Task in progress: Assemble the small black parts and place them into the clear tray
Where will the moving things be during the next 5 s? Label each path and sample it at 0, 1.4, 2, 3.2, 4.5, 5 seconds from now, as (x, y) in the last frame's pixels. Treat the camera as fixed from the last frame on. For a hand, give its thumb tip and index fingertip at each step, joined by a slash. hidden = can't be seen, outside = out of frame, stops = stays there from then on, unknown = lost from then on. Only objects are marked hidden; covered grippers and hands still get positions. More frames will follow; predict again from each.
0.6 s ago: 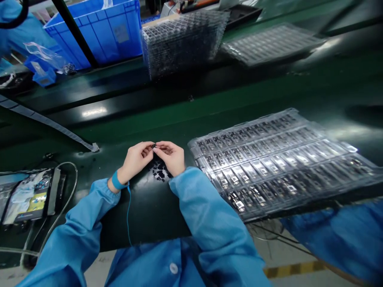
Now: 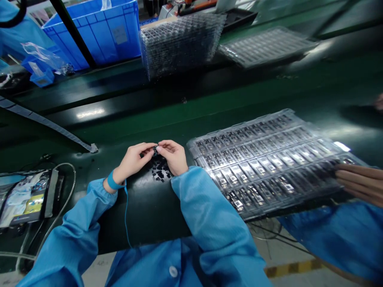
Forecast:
small silver and black module: (156, 148) (243, 192) hidden hidden hidden hidden
small silver and black module: hidden hidden (166, 106) (154, 101) (158, 149) (158, 150)
tiny black plastic piece: hidden hidden hidden (171, 148) (162, 147) (162, 148)
left hand: (153, 153)/(158, 146) (147, 145)/(147, 140) (145, 140)/(145, 137) (157, 106)/(157, 102) (158, 153)/(161, 150) (159, 157)/(160, 148)
right hand: (156, 149)/(159, 145) (248, 194)/(246, 189) (206, 181)/(202, 177) (176, 152)/(170, 148) (161, 150)/(166, 145) (159, 151)/(164, 145)

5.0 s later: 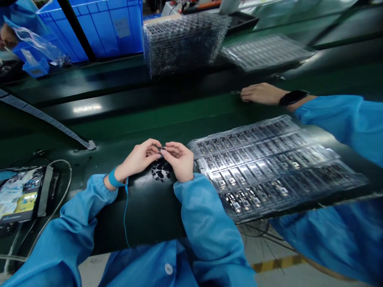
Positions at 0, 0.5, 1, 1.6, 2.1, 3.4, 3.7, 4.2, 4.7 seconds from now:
small silver and black module: (162, 150) (162, 154) (160, 156) (160, 157) (162, 159) (227, 182) (266, 198) (255, 204) (249, 200)
left hand: (161, 156)/(161, 148) (163, 158)/(165, 148) (163, 159)/(164, 147) (162, 162)/(165, 150) (162, 164)/(166, 152) (167, 171)/(165, 155) (157, 150)/(155, 140) (157, 150)/(156, 141) (151, 143)/(150, 136)
right hand: (160, 151)/(166, 144) (177, 143)/(173, 143) (169, 154)/(169, 153) (165, 154)/(169, 150) (174, 151)/(173, 148) (227, 189)/(226, 189) (267, 201)/(269, 209) (258, 205)/(265, 222) (258, 206)/(264, 209)

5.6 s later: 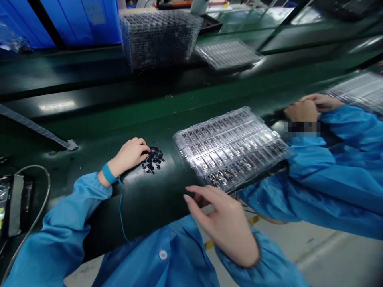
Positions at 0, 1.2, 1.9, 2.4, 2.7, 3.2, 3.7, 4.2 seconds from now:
small silver and black module: (169, 96) (169, 96) (169, 96) (169, 96) (169, 96) (158, 90) (177, 105) (164, 130)
tiny black plastic piece: hidden (147, 139) (160, 134) (159, 134) (158, 133) (159, 134) (160, 131) (153, 138)
left hand: (147, 154)/(150, 152) (148, 139)/(148, 142) (134, 133)/(134, 134) (135, 132)/(134, 132) (137, 110)/(136, 109) (142, 100)/(142, 99) (133, 122)/(132, 120) (150, 139)/(155, 137)
right hand: (191, 195)/(187, 189) (148, 138)/(147, 137) (161, 135)/(160, 134) (161, 135)/(159, 133) (160, 135)/(158, 132) (162, 135)/(158, 133) (160, 132)/(160, 131) (152, 141)/(154, 136)

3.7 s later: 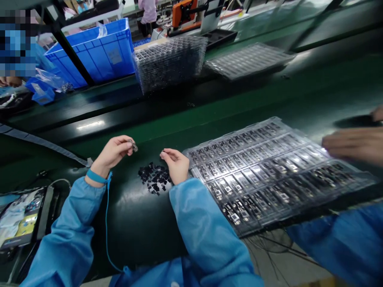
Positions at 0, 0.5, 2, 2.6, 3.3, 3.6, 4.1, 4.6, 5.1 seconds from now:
small silver and black module: (133, 146) (143, 158) (145, 165) (270, 207) (255, 207) (245, 206) (245, 206) (245, 206) hidden
tiny black plastic piece: (163, 151) (153, 159) hidden hidden hidden hidden hidden hidden hidden
left hand: (133, 145)/(132, 143) (150, 160)/(156, 157) (146, 160)/(143, 154) (144, 154)/(145, 149) (142, 153)/(143, 149) stops
right hand: (162, 152)/(164, 150) (151, 162)/(154, 157) (149, 167)/(150, 167) (275, 215)/(284, 220) (267, 211)/(278, 221) (230, 229)/(234, 218) (233, 227)/(238, 214) (166, 180)/(164, 179) (159, 159)/(159, 160)

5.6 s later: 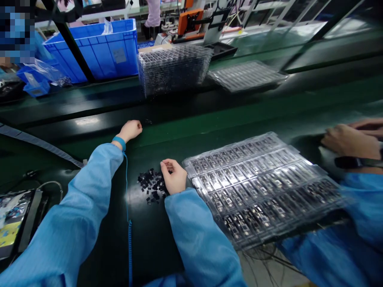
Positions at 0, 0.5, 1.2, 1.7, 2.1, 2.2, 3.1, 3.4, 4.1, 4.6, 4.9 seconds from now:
small silver and black module: (148, 122) (145, 122) (123, 134) (138, 172) (138, 168) (140, 169) (145, 176) (144, 177) (150, 175) (134, 185) (152, 236)
tiny black plastic piece: (162, 162) (163, 161) (163, 159) (153, 165) (163, 160) (156, 165) (154, 168) hidden hidden hidden hidden
left hand: (140, 129)/(141, 129) (141, 126)/(144, 126) (125, 133)/(122, 133) (148, 169)/(146, 166) (146, 164)/(148, 162) (148, 167)/(151, 164) (150, 175)/(157, 167) (151, 175)/(157, 169) (152, 176)/(156, 167) (143, 170)/(142, 165) (144, 181)/(142, 165)
right hand: (163, 162)/(163, 162) (163, 162)/(163, 160) (164, 161)/(165, 158) (155, 167)/(155, 163) (164, 162)/(165, 158) (156, 166)/(159, 161) (152, 172)/(157, 165) (156, 168)/(157, 163) (163, 164)/(159, 163) (143, 173)/(144, 170) (153, 184)/(152, 184)

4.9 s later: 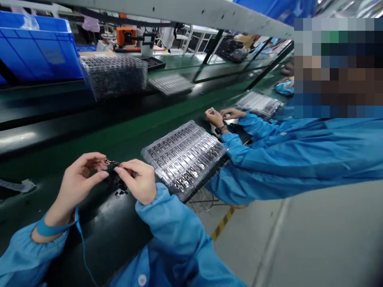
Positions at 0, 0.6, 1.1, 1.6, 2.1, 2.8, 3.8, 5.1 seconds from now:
small silver and black module: (112, 166) (201, 171) (200, 172) hidden hidden hidden hidden hidden
tiny black plastic piece: hidden hidden hidden hidden (126, 160) (115, 161) (115, 162) (126, 154)
left hand: (108, 170)/(104, 158) (99, 156)/(96, 154) (100, 159)/(97, 155) (101, 159)/(101, 156) (119, 172)/(120, 167) (117, 167)/(117, 166) (114, 165)/(113, 164) (114, 164)/(113, 164)
right hand: (117, 168)/(116, 169) (203, 173)/(206, 177) (202, 174)/(206, 177) (155, 195)/(156, 196) (128, 161)/(125, 159) (116, 161)/(114, 161) (114, 164)/(114, 159) (127, 153)/(126, 152)

